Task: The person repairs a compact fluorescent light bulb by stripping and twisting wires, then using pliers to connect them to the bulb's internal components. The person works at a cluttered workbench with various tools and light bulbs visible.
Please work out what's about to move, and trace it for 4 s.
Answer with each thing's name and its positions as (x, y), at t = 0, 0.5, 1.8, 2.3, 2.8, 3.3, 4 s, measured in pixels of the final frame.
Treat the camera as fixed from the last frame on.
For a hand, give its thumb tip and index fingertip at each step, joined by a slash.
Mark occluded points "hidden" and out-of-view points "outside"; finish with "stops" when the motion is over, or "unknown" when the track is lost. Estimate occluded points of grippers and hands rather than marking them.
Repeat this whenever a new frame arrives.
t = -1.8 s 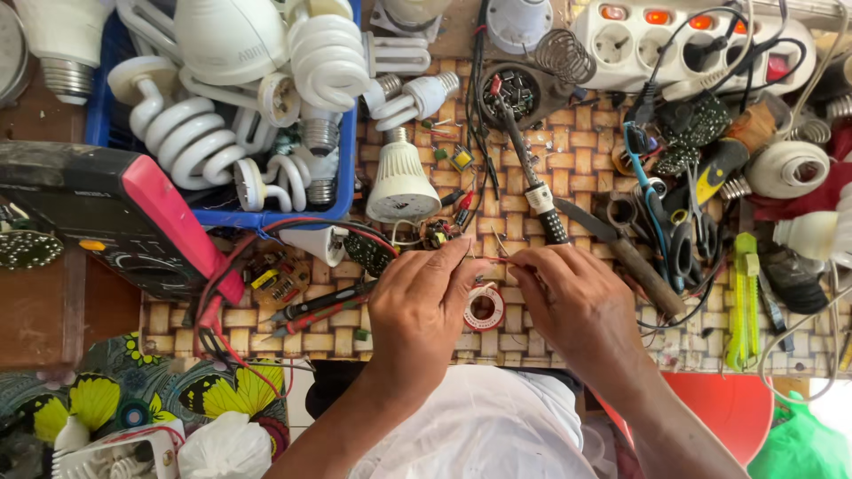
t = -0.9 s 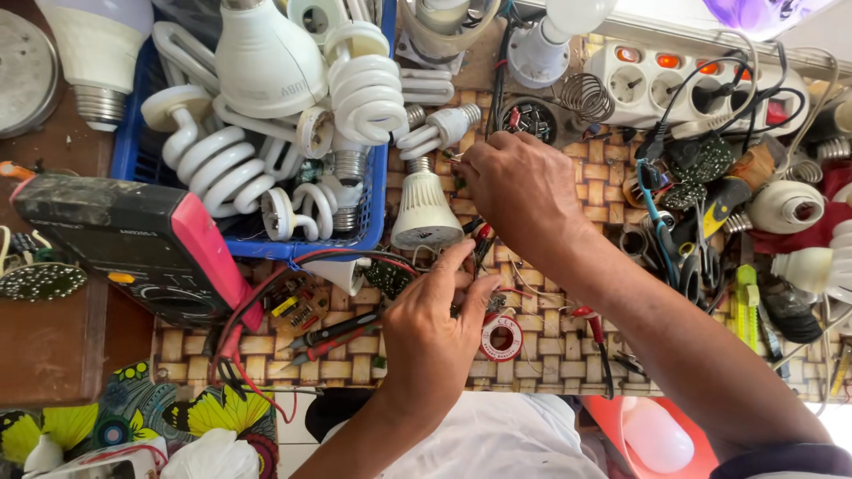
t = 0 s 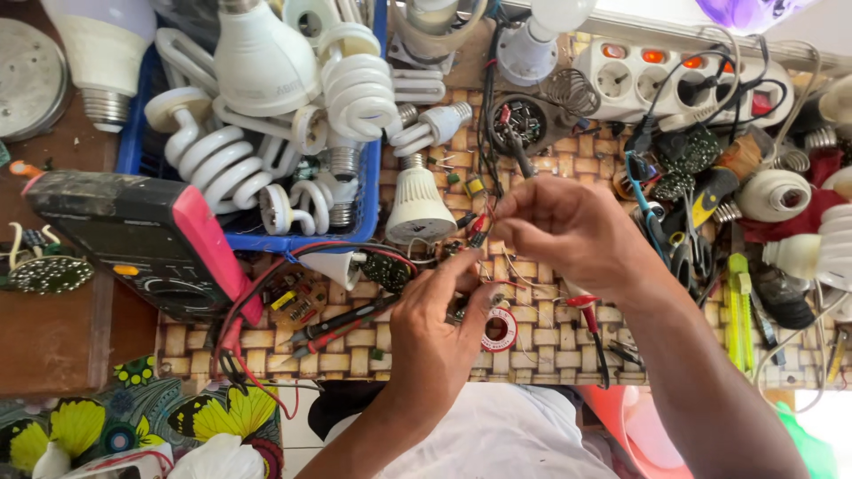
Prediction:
black-handled scissors: (690, 246) (690, 246) (698, 243) (704, 250) (630, 356) (631, 361) (668, 292)
small round circuit board with wires: (458, 306) (504, 304) hidden hidden hidden hidden hidden
short red wire: (501, 282) (533, 286) (599, 287) (579, 294) (607, 309) (616, 317) (596, 299)
left hand: (497, 286)/(481, 256) (526, 288)/(521, 267) (599, 296)/(602, 287) (582, 304)/(584, 298) (611, 319)/(615, 312) (613, 323)/(615, 316) (595, 302)/(601, 296)
right hand: (494, 228)/(497, 228) (565, 278)/(556, 267) (696, 272)/(724, 260) (708, 286)/(737, 264) (617, 419)/(645, 378) (615, 398)/(660, 384) (673, 315)/(692, 298)

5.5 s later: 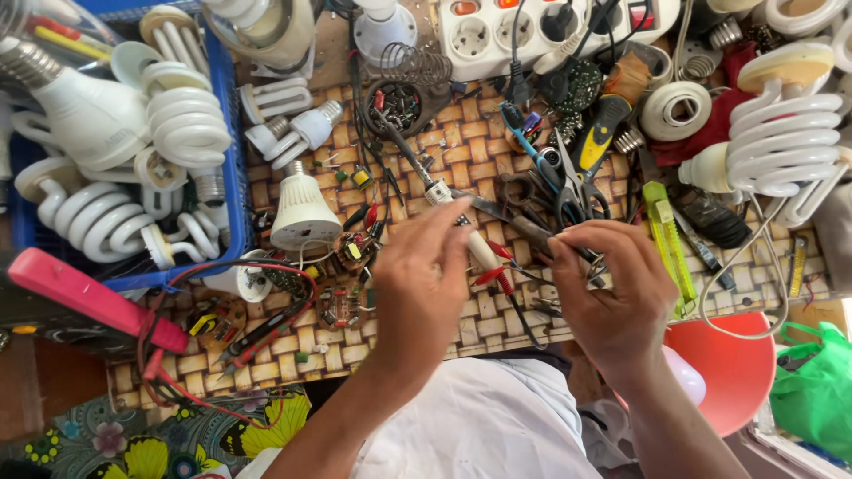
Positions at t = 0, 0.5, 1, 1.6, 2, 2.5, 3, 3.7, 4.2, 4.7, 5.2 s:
short red wire: (556, 237) (494, 246) (413, 265) stops
left hand: (465, 229)/(466, 200) (425, 252)/(429, 251) (417, 295)/(414, 274) (406, 294)/(406, 288) (407, 295)/(410, 291) (408, 293)/(410, 289) (409, 288)/(409, 286) (415, 283)/(417, 286) (415, 287)/(424, 284) (415, 284)/(418, 280) (409, 287)/(409, 295)
right hand: (560, 238)/(566, 240) (500, 245)/(504, 245) (452, 279)/(456, 279) (445, 284)/(451, 286) (445, 288)/(451, 290) (441, 290)/(450, 289) (426, 287)/(431, 279) (427, 313)/(421, 303) (425, 308)/(424, 299) (425, 302)/(424, 292) (435, 283)/(431, 286)

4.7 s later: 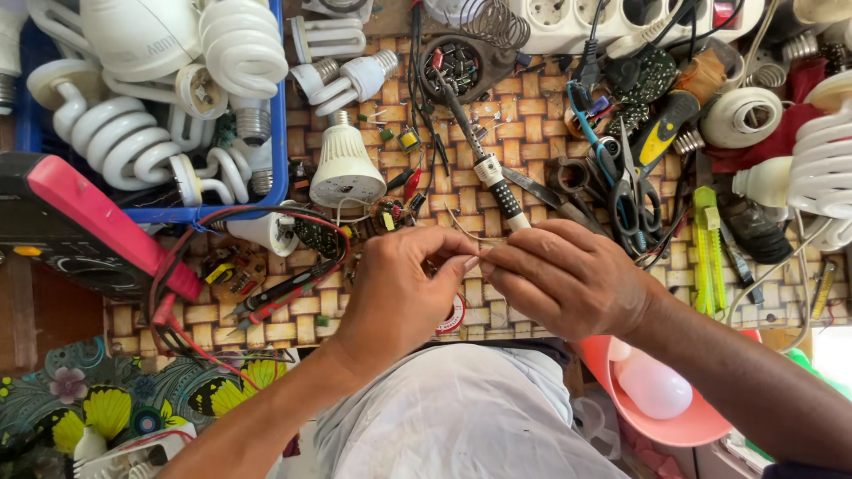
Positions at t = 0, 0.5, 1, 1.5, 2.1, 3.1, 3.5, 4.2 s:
left hand: (474, 258)/(478, 254) (473, 260)/(475, 268) (470, 268)/(473, 266) (459, 252)/(467, 262) (454, 253)/(459, 254) (448, 269)/(454, 272) (452, 279)/(456, 280) (449, 277)/(451, 280)
right hand: (496, 277)/(492, 267) (497, 260)/(489, 263) (494, 276)/(477, 266) (472, 267)/(467, 263) (486, 274)/(458, 250) (496, 251)/(485, 280) (491, 296)/(465, 279) (486, 284)/(468, 275)

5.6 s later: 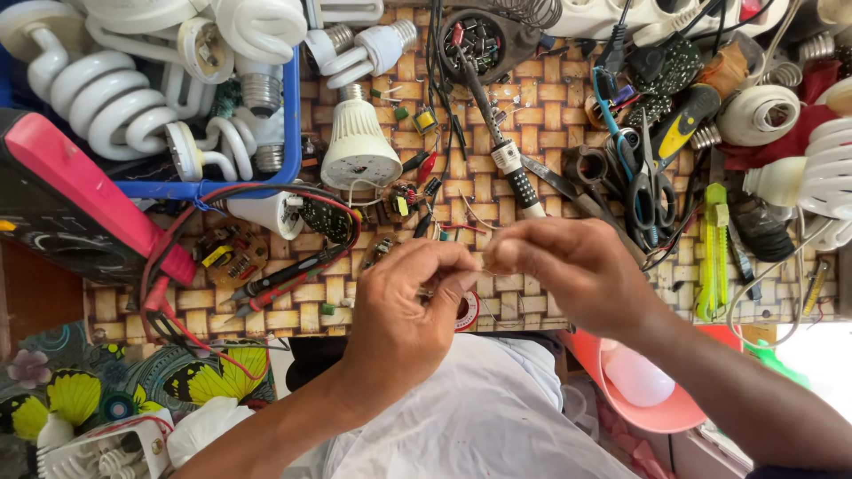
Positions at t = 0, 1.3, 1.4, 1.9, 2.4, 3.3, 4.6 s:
small round circuit board with wires: (381, 251) (391, 253) (392, 253) (394, 250) (398, 249) (424, 250) (466, 241)
left hand: (468, 267)/(474, 274) (475, 273)/(477, 276) (475, 273)/(479, 277) (478, 274)/(483, 275) (472, 276)/(478, 275) (483, 279)/(486, 268) (475, 267)/(483, 264)
right hand: (501, 248)/(493, 269) (506, 277)/(492, 267) (496, 271)/(494, 284) (502, 284)/(501, 265) (511, 275)/(497, 266) (507, 263)/(514, 270) (514, 280)/(531, 265)

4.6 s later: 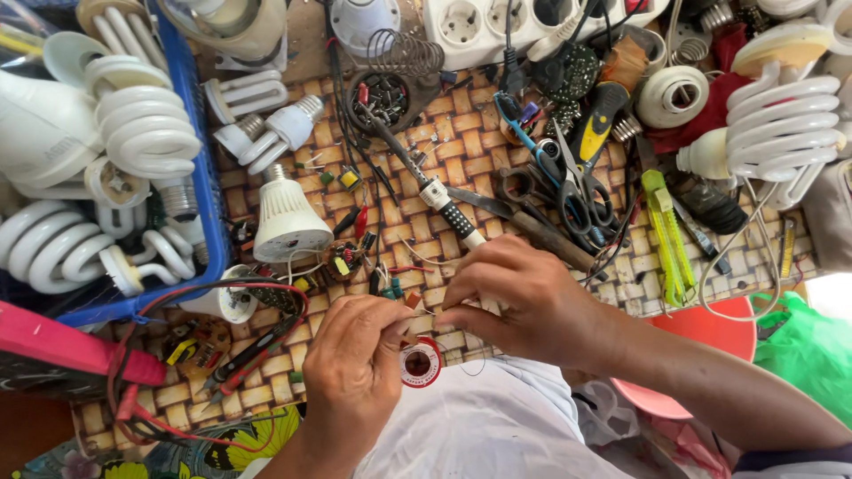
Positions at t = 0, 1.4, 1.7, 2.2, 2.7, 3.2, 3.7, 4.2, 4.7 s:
black-handled scissors: (578, 184) (578, 184) (578, 184) (578, 184) (578, 184) (578, 184) (581, 188) (579, 202) (583, 210)
small round circuit board with wires: (389, 293) hidden (402, 321) (399, 320) (398, 314) (416, 314) (435, 315) stops
short red wire: hidden hidden hidden (501, 211) (472, 250) (481, 279) (452, 239) (460, 268) (459, 269)
left hand: (399, 318)/(407, 312) (418, 291)/(417, 287) (415, 292)/(415, 288) (417, 293)/(417, 290) (423, 291)/(417, 275) (474, 289)/(474, 278) (442, 232)/(437, 220) (448, 266)/(446, 255) (453, 284)/(440, 276)
right hand: (436, 323)/(452, 304) (528, 186)/(525, 184) (517, 182)/(532, 199) (511, 228)/(493, 206) (480, 260)/(466, 239) (480, 290)/(490, 279) (586, 224)/(616, 208) (594, 231)/(624, 197) (603, 227)/(619, 194)

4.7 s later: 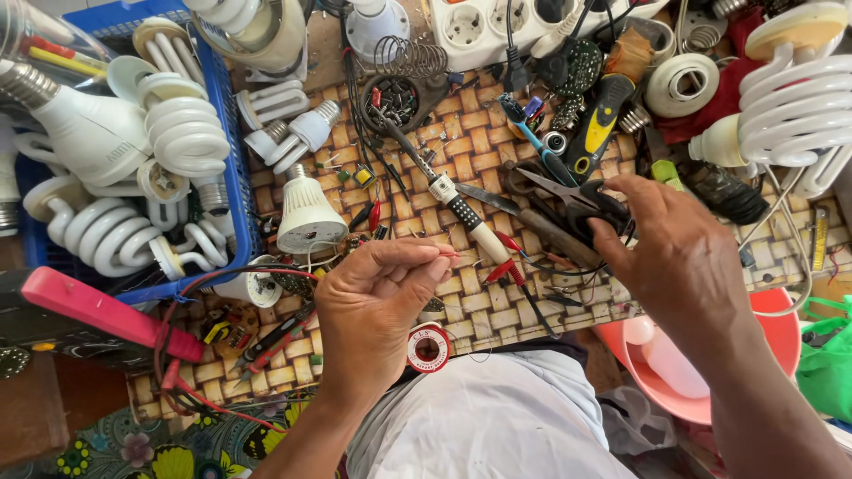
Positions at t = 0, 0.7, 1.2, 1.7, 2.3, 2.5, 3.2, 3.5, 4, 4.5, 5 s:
black-handled scissors: (583, 202) (516, 284) (488, 286) (495, 287) (498, 301) (496, 300) (500, 298) (502, 299) (500, 299) stops
short red wire: (449, 254) (450, 252) (453, 257) (452, 252) (460, 266) (460, 266) (463, 280) (456, 275) (455, 275) (457, 290) (456, 287)
left hand: (443, 269)/(430, 261) (447, 266)/(431, 260) (445, 266)/(430, 256) (451, 269)/(437, 256) (453, 275)/(444, 265) (455, 280)/(445, 266) (463, 291)/(452, 277) (460, 291)/(446, 280) (455, 293)/(440, 282) (462, 303)/(449, 287) (458, 300)/(446, 288)
right hand: (602, 218)/(615, 185) (512, 346)/(522, 297) (503, 321)/(518, 300) (488, 327)/(539, 303) (486, 341)/(523, 314) (484, 342)/(528, 311) (484, 345)/(533, 302) (484, 335)/(549, 305) (485, 328)/(553, 307) (487, 343)/(531, 307) (481, 340)/(539, 309)

